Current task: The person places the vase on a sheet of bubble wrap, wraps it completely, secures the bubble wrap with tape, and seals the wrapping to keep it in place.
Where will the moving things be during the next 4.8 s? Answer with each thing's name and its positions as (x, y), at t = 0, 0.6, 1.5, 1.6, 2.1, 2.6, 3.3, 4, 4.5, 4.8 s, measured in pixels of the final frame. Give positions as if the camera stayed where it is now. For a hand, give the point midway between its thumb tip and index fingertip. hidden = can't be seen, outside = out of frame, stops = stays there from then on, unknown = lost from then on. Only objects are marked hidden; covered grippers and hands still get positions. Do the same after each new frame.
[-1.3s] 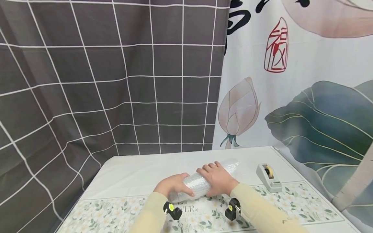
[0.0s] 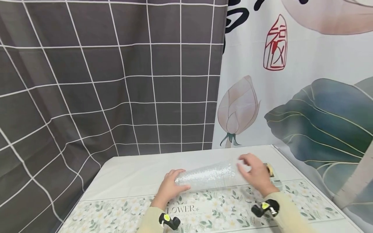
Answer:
strip of clear tape: hidden hidden (274, 175) (274, 177) (277, 183) (279, 188) (219, 189) (194, 184) stops
right hand: (241, 162) (275, 181) (283, 183) (284, 184) (286, 191) (285, 194) (223, 192) (197, 186) stops

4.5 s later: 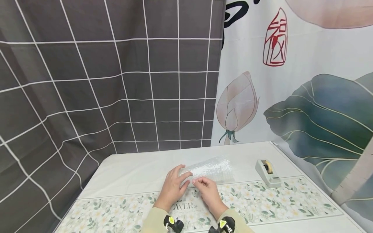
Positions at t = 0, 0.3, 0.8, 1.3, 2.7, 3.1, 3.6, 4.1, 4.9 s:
right hand: (195, 184) (195, 184) (196, 186) (197, 187) (210, 165) (215, 170) (210, 173) (205, 172) (213, 167)

